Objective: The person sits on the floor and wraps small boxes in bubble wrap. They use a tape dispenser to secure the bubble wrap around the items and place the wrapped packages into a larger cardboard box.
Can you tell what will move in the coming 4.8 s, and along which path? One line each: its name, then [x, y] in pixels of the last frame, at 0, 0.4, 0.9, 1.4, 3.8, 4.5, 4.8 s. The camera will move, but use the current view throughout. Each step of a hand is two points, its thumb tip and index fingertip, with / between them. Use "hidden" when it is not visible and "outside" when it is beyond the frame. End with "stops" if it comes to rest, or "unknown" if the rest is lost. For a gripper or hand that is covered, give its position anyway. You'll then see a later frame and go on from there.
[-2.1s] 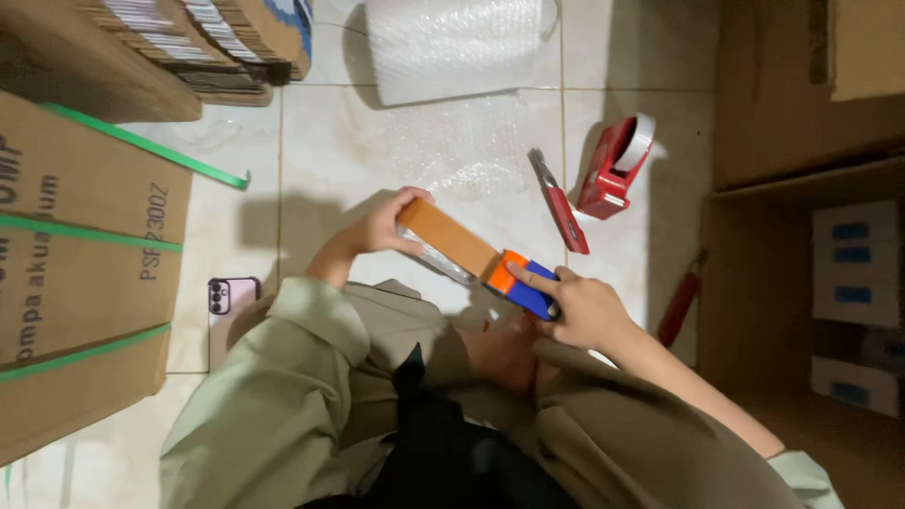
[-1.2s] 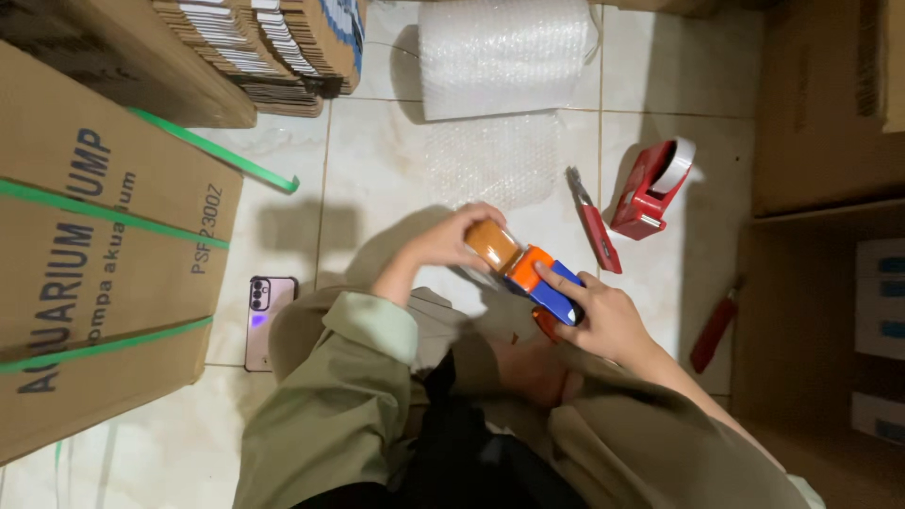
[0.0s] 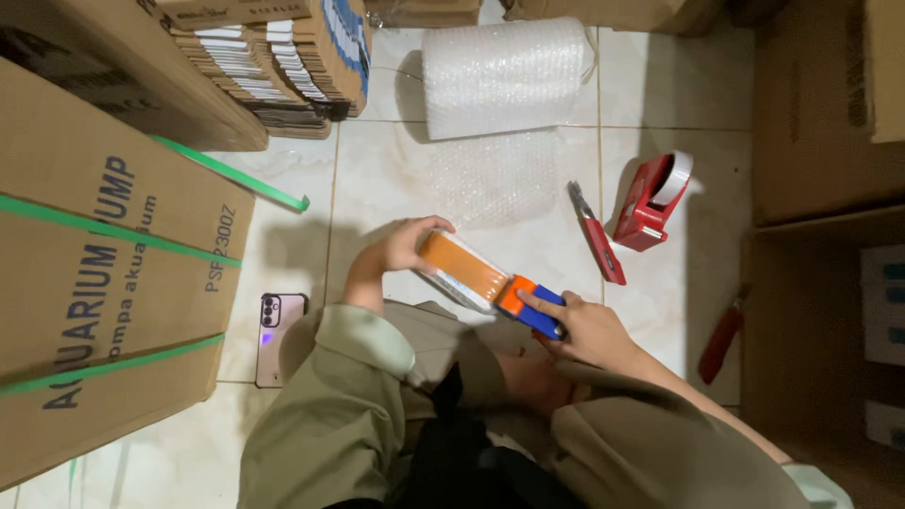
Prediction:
bubble-wrapped package with brown tape: [461, 269] [469, 263] [456, 254] [464, 256] outside outside outside
orange and blue tape gun: [534, 307] [545, 297] [547, 308] [548, 298] [695, 344] stops
left hand: [437, 275]/[454, 232] [499, 314]/[515, 261] [444, 265]/[455, 219] [449, 265]/[460, 217] unknown
right hand: [543, 341]/[524, 295] [557, 340]/[537, 284] [562, 343]/[537, 295] [550, 315]/[523, 281] outside outside outside

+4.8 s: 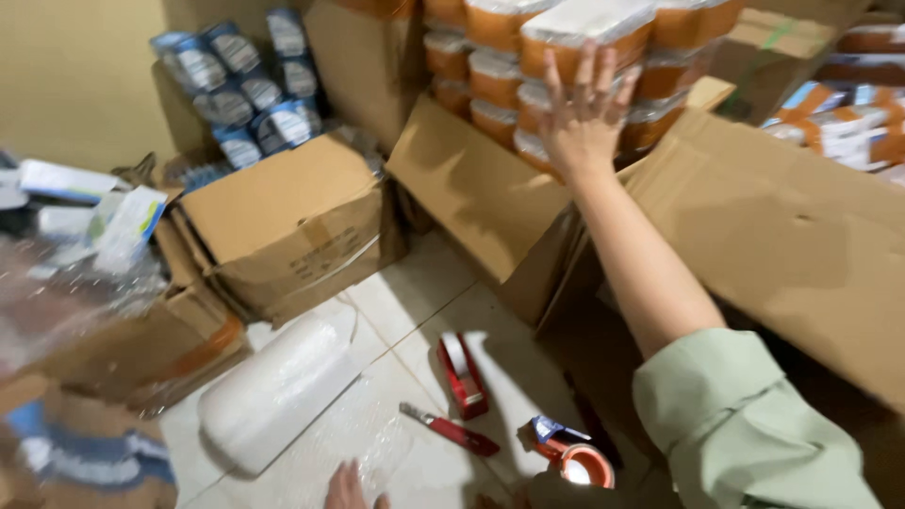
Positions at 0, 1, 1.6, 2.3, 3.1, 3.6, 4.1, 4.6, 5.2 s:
red utility knife with silver tip: [452, 431] [452, 431] [433, 430] [466, 438] stops
small white product box: hidden hidden hidden hidden hidden [662, 390] [363, 471] [342, 467] [344, 468]
left hand: [385, 495]/[353, 459] outside outside outside outside outside outside/[320, 487] [358, 503]/[306, 483] [357, 506]/[306, 486]
right hand: [529, 97]/[548, 52] outside [431, 447]/[410, 427] [477, 414]/[473, 393] [702, 334]/[743, 321] [646, 370]/[666, 347] [398, 475]/[391, 438] [369, 477]/[370, 438] [368, 473]/[380, 432]

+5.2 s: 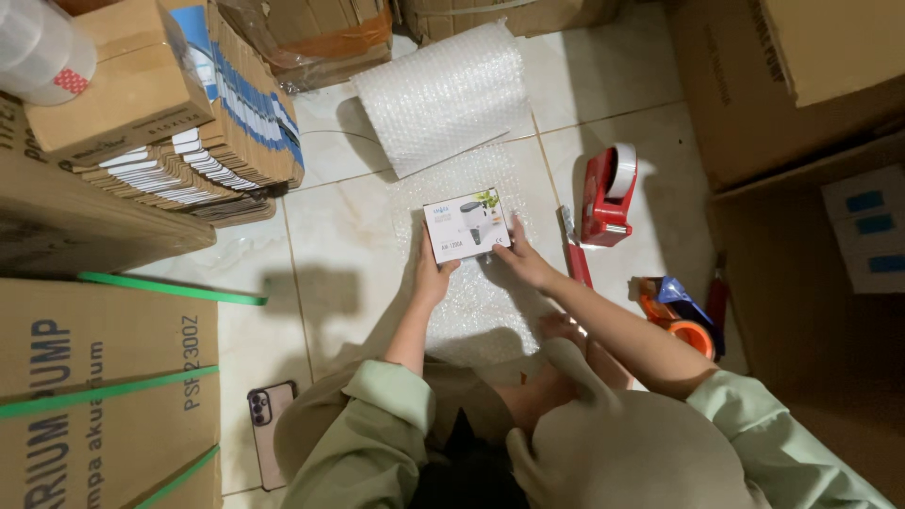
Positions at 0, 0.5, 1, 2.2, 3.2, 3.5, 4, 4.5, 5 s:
small white product box: [467, 226] [496, 316] [496, 316] [496, 316] [496, 316] [496, 316] [496, 316] [496, 316] [497, 324]
left hand: [459, 262]/[422, 223] [480, 344]/[480, 337] [484, 345]/[482, 350] [472, 279]/[471, 280] [474, 279]/[475, 282] [473, 281]/[473, 282] [468, 281]/[468, 277] [473, 283]/[472, 279] [471, 297]/[476, 294]
right hand: [490, 242]/[510, 211] [506, 363]/[494, 326] [507, 347]/[516, 339] [499, 274]/[502, 273] [612, 242]/[613, 248] [581, 259]/[583, 260] [480, 273]/[469, 254] [473, 290]/[473, 273] [492, 262]/[495, 259]

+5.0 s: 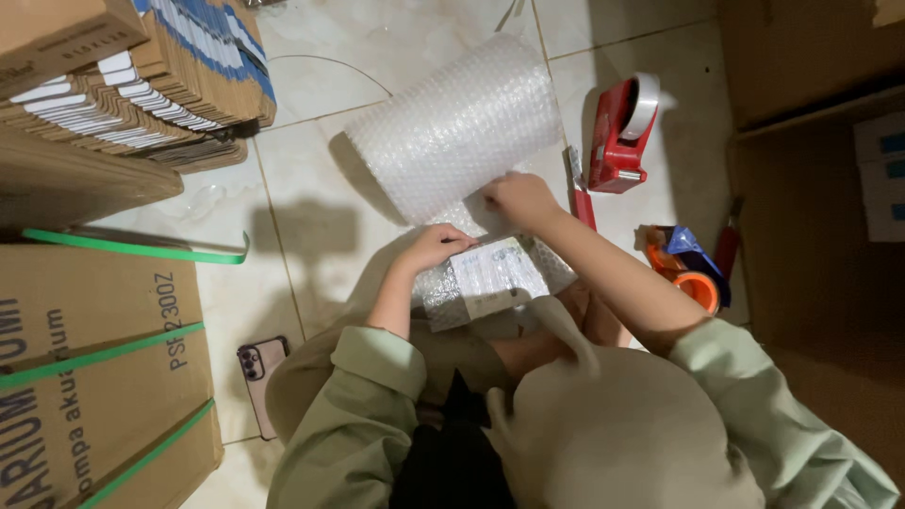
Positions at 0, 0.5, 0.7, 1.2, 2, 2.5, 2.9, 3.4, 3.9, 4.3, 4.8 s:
small white product box: [498, 276] [492, 264] [496, 263] [507, 276] [499, 249] [491, 257] [491, 249] [489, 250] [500, 281] [493, 273] [484, 247]
left hand: [470, 247]/[475, 244] [463, 237]/[466, 200] [458, 239]/[464, 202] [469, 260]/[470, 258] [457, 204]/[460, 179] [453, 226]/[461, 226] [458, 214]/[460, 214] [457, 220]/[461, 224] [472, 269]/[472, 260] [464, 266]/[466, 256] [436, 194]/[455, 189]
right hand: [493, 209]/[496, 205] [507, 296]/[461, 236] [512, 301]/[461, 246] [501, 281]/[485, 262] [484, 269]/[468, 234] [469, 245]/[460, 229] [485, 300]/[475, 231] [517, 276]/[474, 235] [520, 303]/[481, 265] [507, 288]/[509, 274] [492, 244]/[483, 232]

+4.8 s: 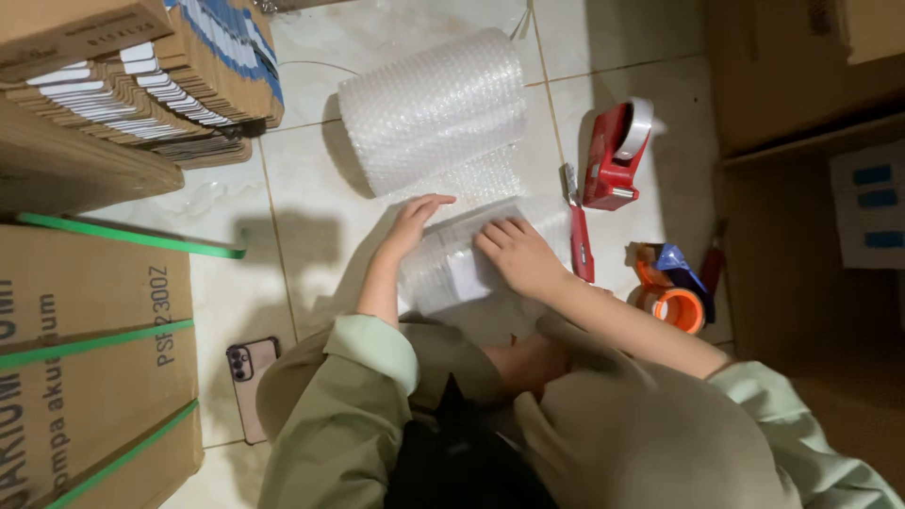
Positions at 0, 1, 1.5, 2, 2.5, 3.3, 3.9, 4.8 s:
red utility knife with silver tip: [578, 228] [570, 211] [478, 197] [503, 192] [576, 190] [576, 227] stops
small white product box: [482, 254] [485, 260] [482, 263] [482, 263] [482, 263] [495, 280] [497, 285] [505, 291]
left hand: [437, 202]/[455, 199] [456, 236]/[460, 234] [420, 237]/[424, 178] [401, 229]/[420, 203] [424, 221]/[438, 203] [418, 216]/[438, 193] [420, 211]/[439, 191] [480, 255]/[478, 256]
right hand: [490, 253]/[481, 241] [578, 239]/[579, 211] [515, 201]/[466, 196] [539, 195]/[489, 189] [591, 214]/[588, 185] [513, 315]/[465, 259] [515, 310]/[475, 265] [518, 340]/[481, 284]

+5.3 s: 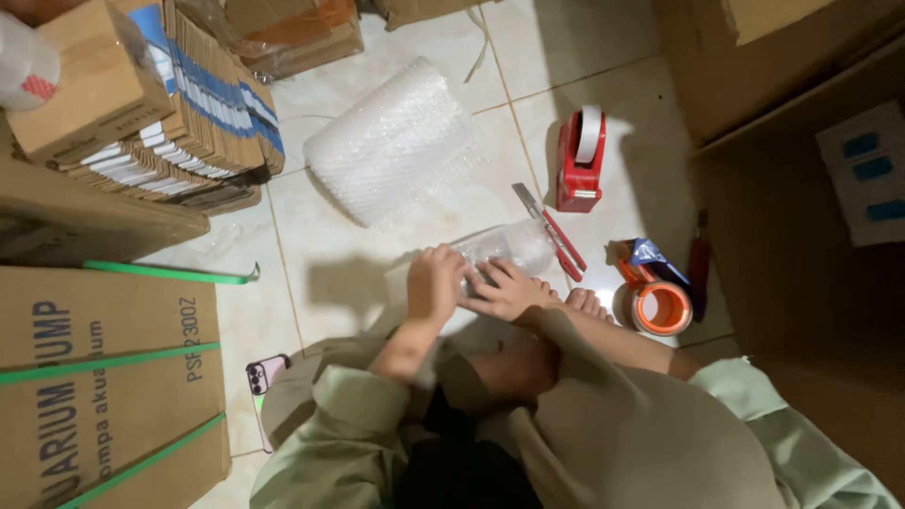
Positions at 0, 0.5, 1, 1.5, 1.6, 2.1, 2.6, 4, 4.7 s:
small white product box: [475, 269] [472, 275] [472, 272] [469, 271] [470, 272] [468, 274] [470, 275] [475, 273] [484, 247]
left hand: [468, 266]/[461, 270] [466, 301]/[473, 285] [463, 300]/[476, 285] [463, 296]/[478, 282] [463, 295]/[477, 283] [463, 296]/[477, 283] [463, 301]/[476, 285] [421, 272]/[411, 267] [488, 294]/[427, 256]
right hand: [468, 303]/[464, 300] [493, 277]/[476, 267] [595, 185]/[596, 183] [590, 203]/[587, 214] [586, 204]/[588, 212] [585, 203]/[586, 211] [588, 202]/[585, 215] [462, 311]/[455, 287] [511, 266]/[511, 229]

